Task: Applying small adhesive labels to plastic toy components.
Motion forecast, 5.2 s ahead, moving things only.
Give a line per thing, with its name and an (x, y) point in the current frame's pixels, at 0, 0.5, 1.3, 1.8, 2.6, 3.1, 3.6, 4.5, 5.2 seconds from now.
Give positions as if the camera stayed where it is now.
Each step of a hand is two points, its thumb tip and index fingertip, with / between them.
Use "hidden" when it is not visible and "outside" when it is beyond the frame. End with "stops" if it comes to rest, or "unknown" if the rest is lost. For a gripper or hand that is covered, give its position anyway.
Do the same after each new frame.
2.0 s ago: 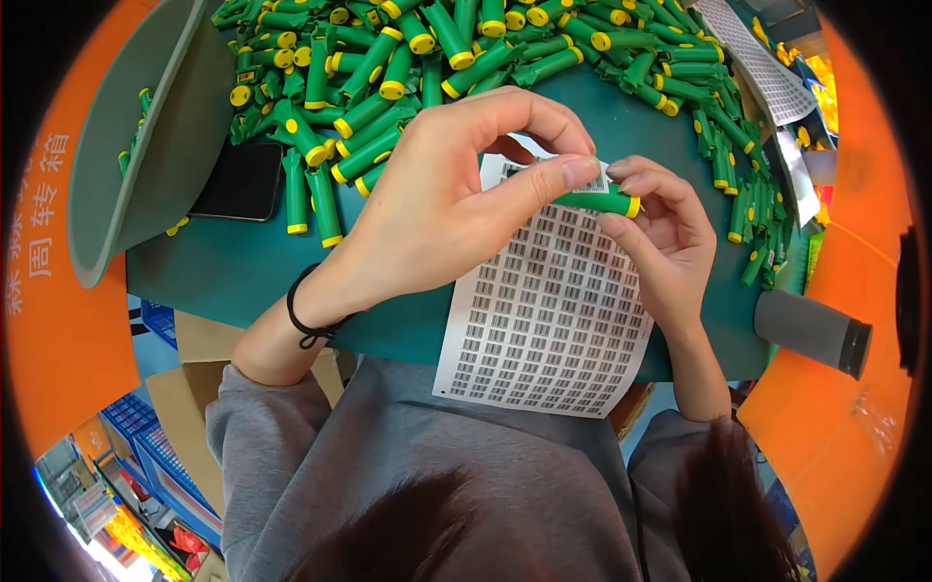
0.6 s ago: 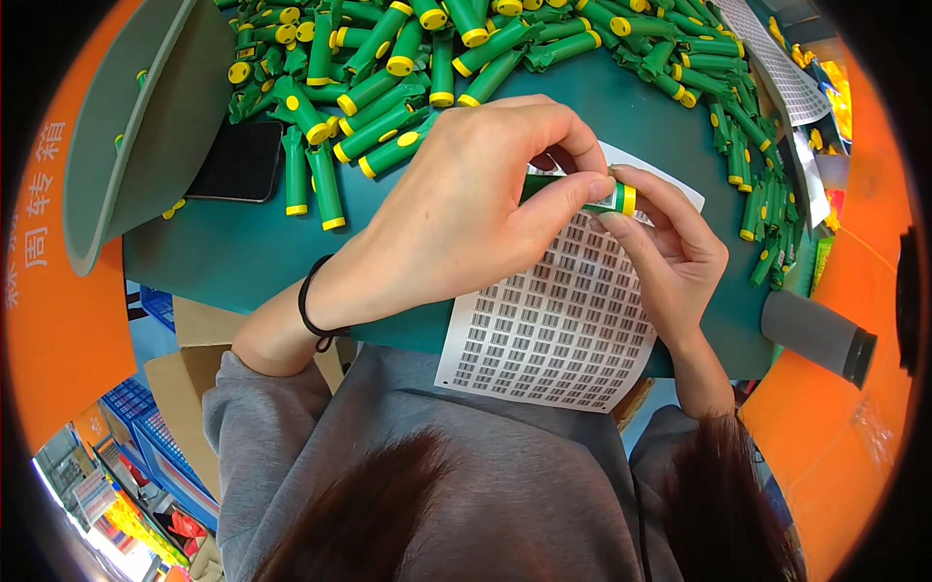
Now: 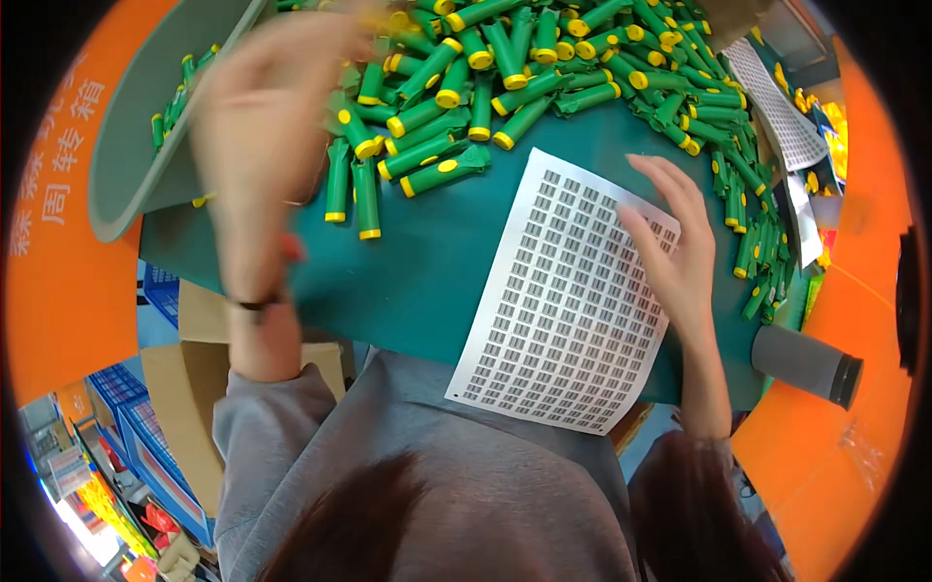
white barcode label sheet: (571, 295) (580, 312) (564, 306) (552, 313) (536, 311) (538, 311) (538, 313) (542, 306) (533, 304)
green toy tube with yellow cap: hidden hidden hidden hidden hidden hidden hidden (660, 197) (595, 228)
small barcode sticker: hidden hidden hidden hidden hidden hidden (650, 236) (651, 224) (618, 233)
left hand: (344, 37)/(354, 50) (553, 222)/(560, 181) (492, 212)/(503, 173) (488, 204)/(488, 191) (594, 223)/(594, 210) (617, 240)/(641, 212) (611, 242)/(634, 230) (617, 216)/(619, 200) (605, 228)/(600, 216)
right hand: (622, 216)/(634, 165) (619, 201)/(613, 195) (676, 259)/(694, 231) (673, 265)/(675, 247) (653, 232)/(638, 235) (659, 246)/(640, 237) (659, 243)/(637, 235) (684, 230)/(694, 193) (619, 257)/(629, 212)

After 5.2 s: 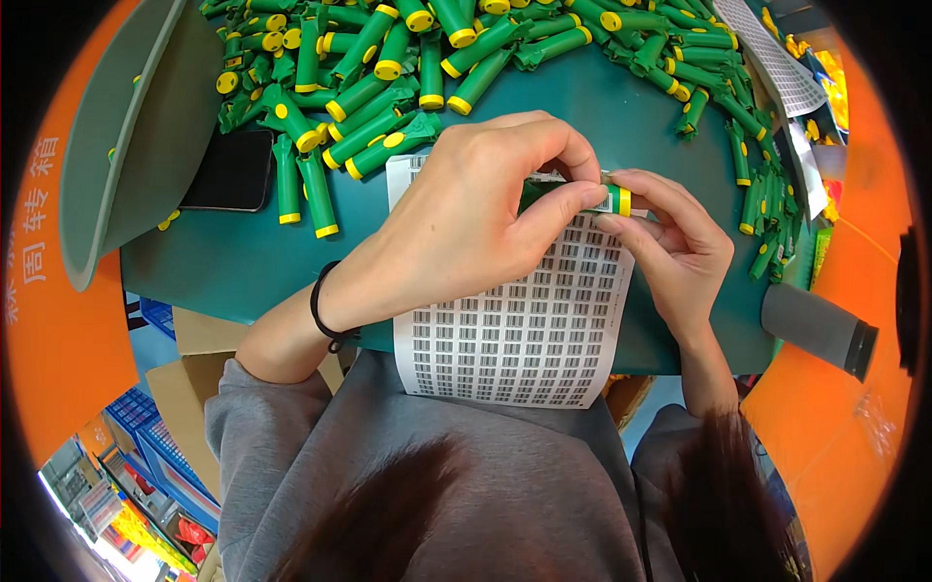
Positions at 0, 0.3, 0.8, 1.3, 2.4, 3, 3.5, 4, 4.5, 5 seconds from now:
white barcode label sheet: (510, 291) (510, 291) (510, 291) (527, 293) (517, 282) (517, 282) (517, 282) (517, 282) (527, 293) (529, 291)
green toy tube with yellow cap: (578, 195) (580, 200) (438, 7) hidden hidden hidden hidden hidden hidden hidden
green toy tube with yellow cap: (693, 112) (693, 112) (693, 112) (693, 112) (637, 133) (581, 189) (584, 194) (241, 1) hidden hidden
left hand: (589, 194)/(582, 181) (592, 195)/(580, 181) (351, 42)/(377, 34) (600, 199)/(606, 175) (591, 206)/(594, 187) (579, 190)/(578, 174) (583, 193)/(578, 177) (268, 18)/outside (581, 191)/(600, 166) (573, 189)/(586, 169)
right hand: (609, 224)/(617, 173) (611, 230)/(618, 179) (629, 186)/(637, 136) (635, 175)/(618, 174) (674, 158)/(659, 118) (610, 219)/(617, 160) (608, 225)/(613, 167) (617, 192)/(625, 156) (638, 175)/(623, 183) (634, 179)/(619, 187)

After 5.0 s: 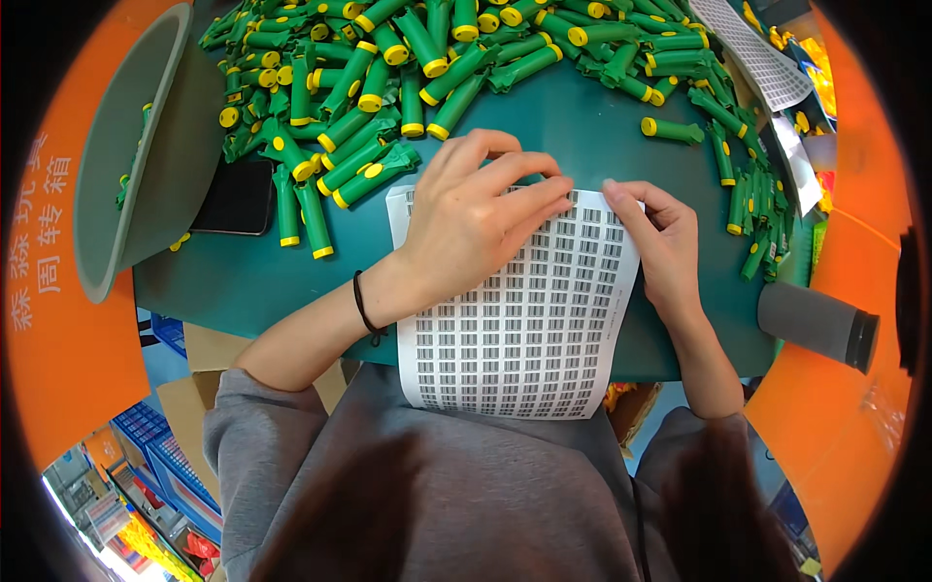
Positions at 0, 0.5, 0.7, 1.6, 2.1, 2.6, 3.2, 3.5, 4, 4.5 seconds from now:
green toy tube with yellow cap: (671, 131) (670, 129) (677, 129) (543, 204) (547, 201) (535, 217) hidden hidden hidden hidden
green toy tube with yellow cap: hidden hidden hidden hidden hidden hidden hidden hidden (621, 105) (546, 203)
small barcode sticker: (571, 199) (575, 199) (555, 185) (574, 207) (577, 208) (570, 223) hidden hidden hidden hidden
left hand: (549, 204)/(559, 183) (555, 196)/(551, 183) (543, 183)/(536, 167) (550, 207)/(546, 193) (556, 211)/(552, 192) (570, 200)/(550, 218) (533, 206)/(543, 179) (521, 212)/(537, 194) (528, 189)/(537, 163) (541, 197)/(539, 184)
right hand: (610, 190)/(598, 199) (647, 130)/(657, 117) (654, 140)/(671, 126) (585, 232)/(590, 179) (585, 234)/(591, 181) (579, 245)/(586, 185) (597, 194)/(593, 195) (593, 195)/(588, 197) (639, 132)/(649, 105) (584, 231)/(587, 178)

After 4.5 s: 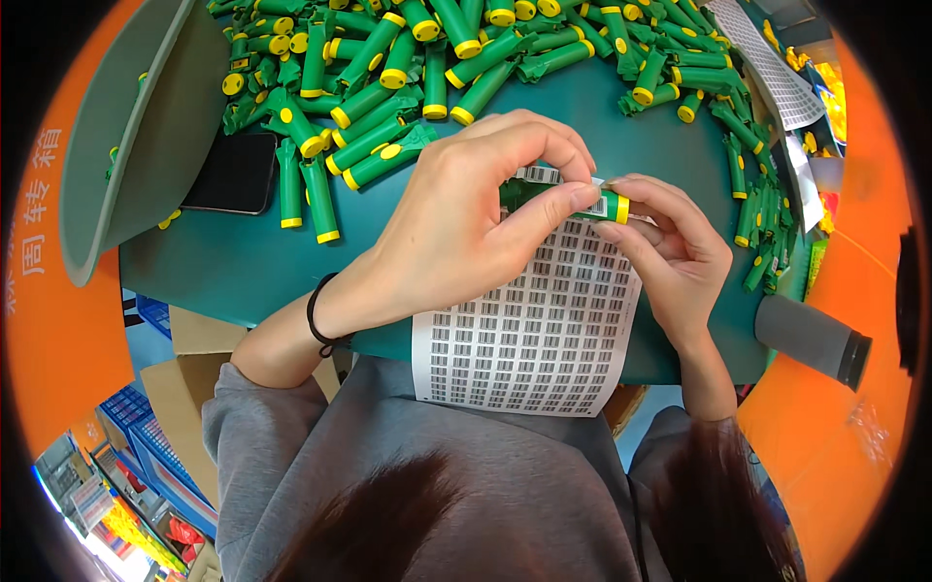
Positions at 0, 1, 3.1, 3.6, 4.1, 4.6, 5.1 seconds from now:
green toy tube with yellow cap: (574, 201) (518, 86) hidden hidden hidden hidden hidden
green toy tube with yellow cap: hidden hidden (583, 187) (576, 199) (576, 217) (589, 276) hidden
small barcode sticker: hidden hidden (616, 197) (604, 207) (592, 222) hidden hidden
left hand: (573, 195)/(572, 182) (442, 100)/(458, 91) (582, 193)/(579, 176) (575, 202)/(570, 185) (607, 182)/(578, 221) (596, 299)/(608, 272) unknown
right hand: (606, 232)/(615, 179) (605, 211)/(620, 155) (620, 215)/(621, 163) (606, 232)/(613, 180) (602, 245)/(606, 191) (710, 156)/(570, 115) (551, 331)/(562, 279)

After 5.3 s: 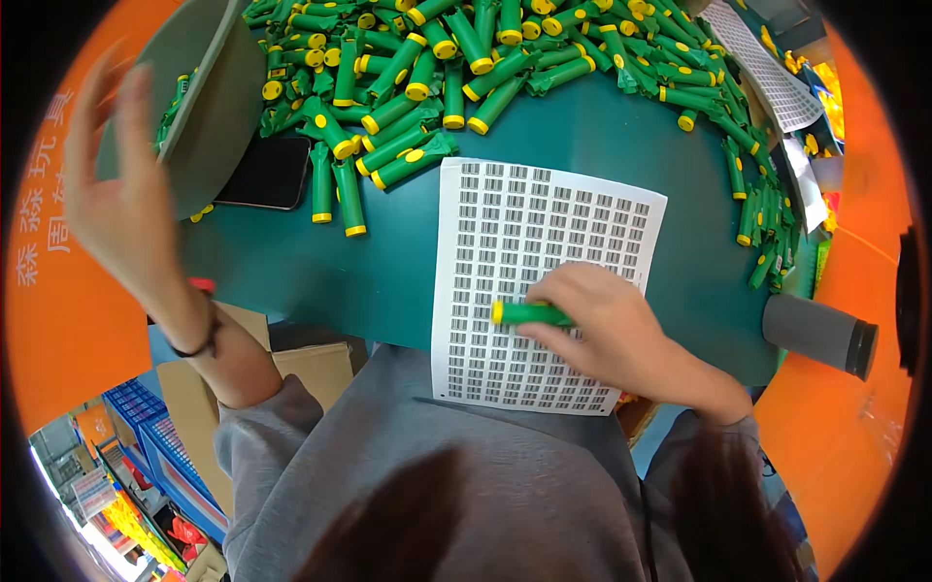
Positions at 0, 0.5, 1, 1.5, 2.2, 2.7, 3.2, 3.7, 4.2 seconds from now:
green toy tube with yellow cap: (533, 314) (622, 166) (631, 179) (612, 182) (595, 207) (590, 210) (158, 64) hidden hidden
small barcode sticker: hidden hidden (543, 177) (575, 163) (616, 212) (609, 211) hidden hidden hidden
small barcode sticker: hidden hidden hidden hidden hidden hidden hidden (538, 196) (529, 175)
left hand: (130, 84)/(114, 64) (531, 184)/(532, 172) (519, 186)/(530, 173) (555, 161)/(551, 153) (593, 206)/(591, 191) (604, 196)/(596, 168) (138, 62)/(139, 48) (511, 204)/(523, 189) (515, 172)/(509, 158)
right hand: (532, 336)/(543, 302) (635, 168)/(607, 140) (629, 188)/(624, 160) (620, 199)/(624, 162) (601, 237)/(606, 185) (601, 241)/(604, 190) (595, 191)/(595, 171) (600, 197)/(602, 195) (597, 82)/(592, 55)

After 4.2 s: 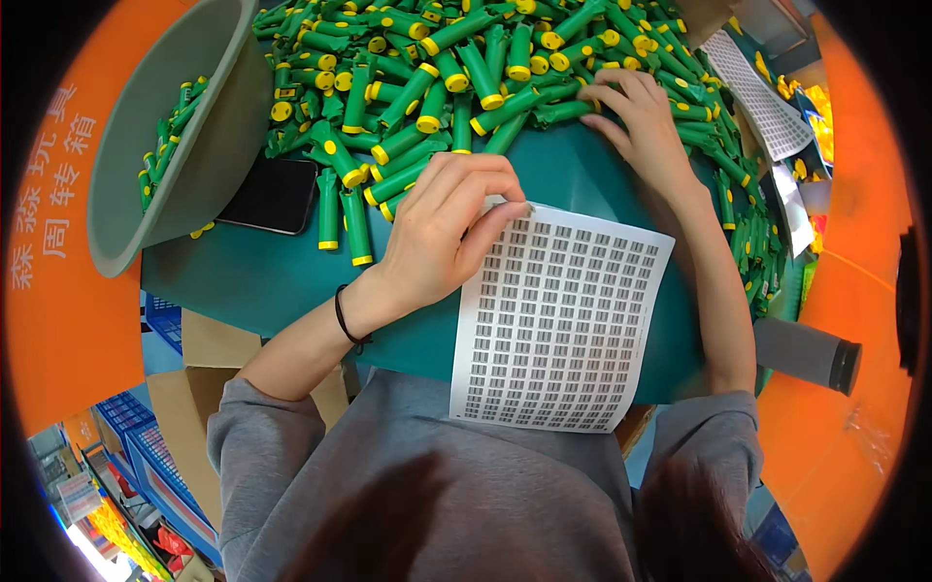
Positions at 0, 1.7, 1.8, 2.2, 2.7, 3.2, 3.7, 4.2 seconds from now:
white barcode label sheet: (558, 320) (558, 320) (558, 320) (558, 320) (538, 319) (536, 316) (539, 325) (548, 318)
green toy tube with yellow cap: (565, 111) (579, 238) (576, 238) (493, 113) hidden hidden hidden hidden
green toy tube with yellow cap: (504, 135) (504, 135) (504, 135) (504, 135) (504, 135) (504, 135) (504, 135) (543, 154)
small barcode sticker: (527, 211) (595, 243) (595, 242) hidden hidden hidden hidden hidden
left hand: (514, 208)/(509, 195) (591, 230)/(583, 220) (591, 230)/(581, 221) (409, 120)/(421, 118) (513, 226)/(508, 207) (523, 236)/(525, 223) (514, 241)/(526, 227) (504, 211)/(501, 193)
right hand: (592, 115)/(588, 89) (595, 268)/(603, 223) (593, 269)/(601, 224) (588, 246)/(596, 191) (584, 226)/(585, 218) (578, 185)/(567, 164) (519, 132)/(503, 110) (561, 168)/(541, 145)

